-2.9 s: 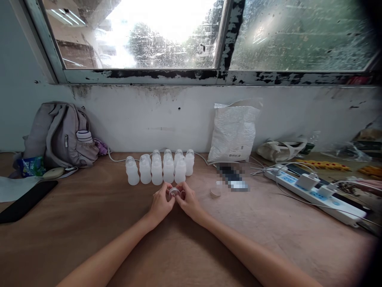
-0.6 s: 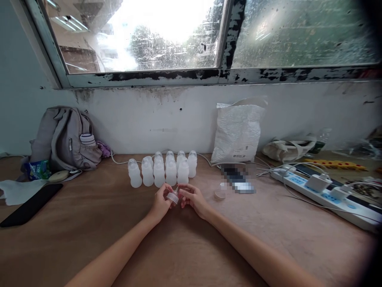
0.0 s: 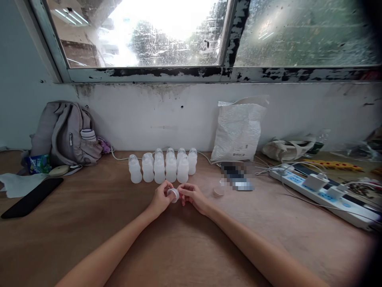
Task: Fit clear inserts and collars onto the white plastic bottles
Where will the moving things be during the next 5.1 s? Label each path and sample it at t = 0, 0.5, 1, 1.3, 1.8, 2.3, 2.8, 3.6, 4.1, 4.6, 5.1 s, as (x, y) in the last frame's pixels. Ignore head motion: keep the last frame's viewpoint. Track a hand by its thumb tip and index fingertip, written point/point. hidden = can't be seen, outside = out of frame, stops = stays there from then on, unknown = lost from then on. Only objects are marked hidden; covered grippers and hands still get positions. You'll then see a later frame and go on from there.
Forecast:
white collar with clear nipple insert: (173, 195) (183, 191) (179, 194) (179, 193) (180, 195) (186, 179) (188, 179) (193, 174) (193, 174) (194, 175) (196, 177)
white plastic bottle: hidden hidden hidden (150, 155) (163, 150) (175, 201) (175, 200) (187, 193) (183, 188) stops
clear dome cap: (219, 189) (219, 189) (219, 189) (219, 189) (219, 189) (219, 189) (219, 189) (224, 183) (224, 187) stops
left hand: (175, 194)/(173, 191) (179, 192)/(182, 188) (149, 146)/(150, 144) (148, 154)/(148, 154) (155, 134)/(154, 136) (173, 186)/(176, 190) (179, 208)/(179, 185) (191, 195)/(192, 187) (183, 187)/(184, 185) stops
right hand: (179, 189)/(178, 192) (184, 183)/(185, 187) (183, 184)/(185, 189) (183, 184)/(185, 188) (183, 186)/(184, 189) (190, 172)/(187, 173) (192, 169)/(186, 171) (198, 166)/(194, 167) (200, 166)/(199, 168) (200, 166)/(200, 171) (200, 166)/(210, 174)

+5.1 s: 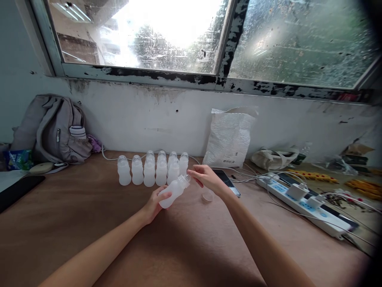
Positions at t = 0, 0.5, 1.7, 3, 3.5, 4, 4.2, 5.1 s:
white collar with clear nipple insert: (184, 181) (184, 183) (183, 183) (181, 185) (176, 181) (172, 176) (174, 177) (182, 178)
white plastic bottle: (171, 194) (171, 195) (171, 195) (176, 212) (172, 193) (170, 194) (171, 194) (173, 196)
clear dome cap: (208, 195) (208, 195) (208, 195) (208, 195) (208, 195) (207, 186) (195, 172) (185, 170)
left hand: (171, 192)/(174, 191) (170, 193)/(175, 192) (170, 191)/(176, 192) (182, 221)/(188, 215) (180, 203)/(177, 192) (174, 196)/(176, 190) (173, 196)/(175, 187) (174, 197)/(178, 190)
right hand: (188, 170)/(198, 178) (186, 171)/(201, 179) (189, 173)/(192, 179) (174, 188)/(171, 186) (172, 184)/(172, 179) (204, 190)/(203, 185) (198, 170)/(197, 166) (188, 170)/(184, 166)

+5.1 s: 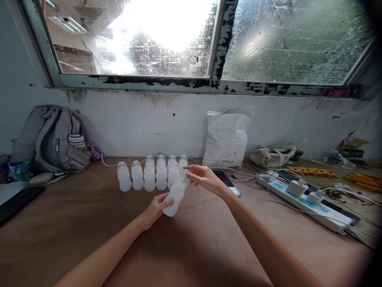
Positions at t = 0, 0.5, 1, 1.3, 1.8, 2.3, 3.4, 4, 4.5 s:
white collar with clear nipple insert: (181, 182) (182, 182) (181, 183) (181, 183) (181, 184) (186, 190) hidden (173, 210) (149, 207)
white plastic bottle: (174, 200) (174, 200) (173, 201) (173, 202) (172, 202) (174, 204) hidden (155, 217) (155, 221)
clear dome cap: (184, 174) (184, 175) (183, 176) (182, 176) (182, 177) (189, 184) (172, 219) (178, 205) (146, 200)
right hand: (187, 173)/(183, 170) (186, 174)/(182, 171) (186, 175)/(181, 171) (185, 176)/(181, 172) (185, 176)/(180, 172) (188, 174)/(190, 182) (166, 207)/(166, 218) (178, 187)/(174, 198) (162, 225)/(157, 207)

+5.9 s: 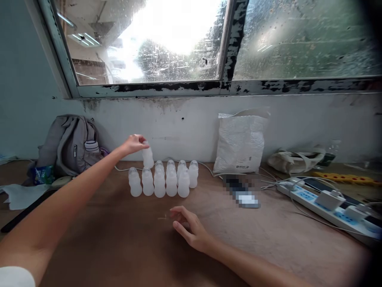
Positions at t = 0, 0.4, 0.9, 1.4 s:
white collar with clear nipple insert: (146, 147) (149, 163) hidden hidden
white plastic bottle: (148, 159) (149, 168) stops
clear dome cap: (146, 144) (149, 161) stops
left hand: (150, 146)/(146, 143) (153, 164)/(151, 160) (155, 160)/(152, 155) (173, 228)/(179, 223)
right hand: (175, 223)/(171, 213) (176, 217)/(172, 213) (180, 213)/(175, 210) (228, 193)/(231, 185)

